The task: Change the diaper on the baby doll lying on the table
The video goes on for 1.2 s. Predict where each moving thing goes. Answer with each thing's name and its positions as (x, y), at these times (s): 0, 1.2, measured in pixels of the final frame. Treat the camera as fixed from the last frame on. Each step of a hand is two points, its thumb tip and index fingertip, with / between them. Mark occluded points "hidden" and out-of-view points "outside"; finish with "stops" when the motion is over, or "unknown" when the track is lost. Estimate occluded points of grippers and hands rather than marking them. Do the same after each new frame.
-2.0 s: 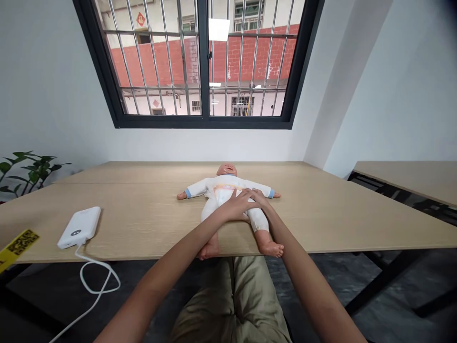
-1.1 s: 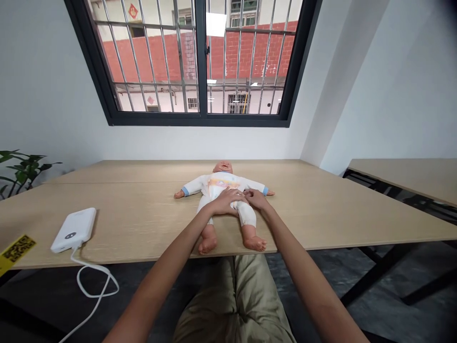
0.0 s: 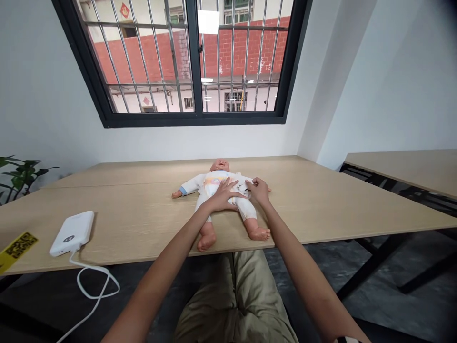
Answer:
left hand: (239, 210)/(245, 198) (238, 209)/(239, 187)
right hand: (247, 182)/(252, 186) (229, 176)/(233, 180)

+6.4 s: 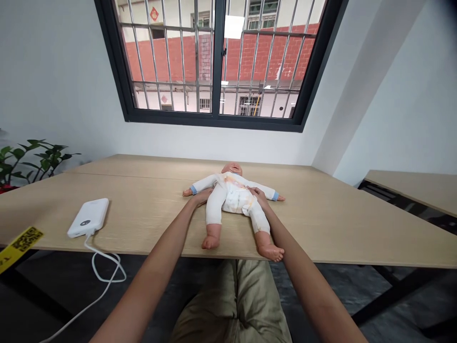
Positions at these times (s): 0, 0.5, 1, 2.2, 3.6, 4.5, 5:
white diaper with colorful waistband: (236, 198) (235, 200) (234, 201) (234, 200) (229, 205) stops

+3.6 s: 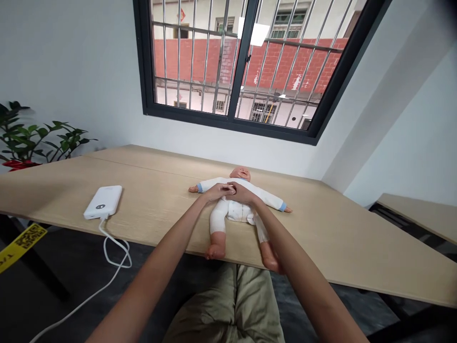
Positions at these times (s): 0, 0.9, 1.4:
left hand: (234, 193)/(234, 194) (236, 195)/(230, 183) (234, 190)/(230, 189)
right hand: (225, 197)/(225, 188) (237, 192)/(240, 185) (237, 191)/(239, 187)

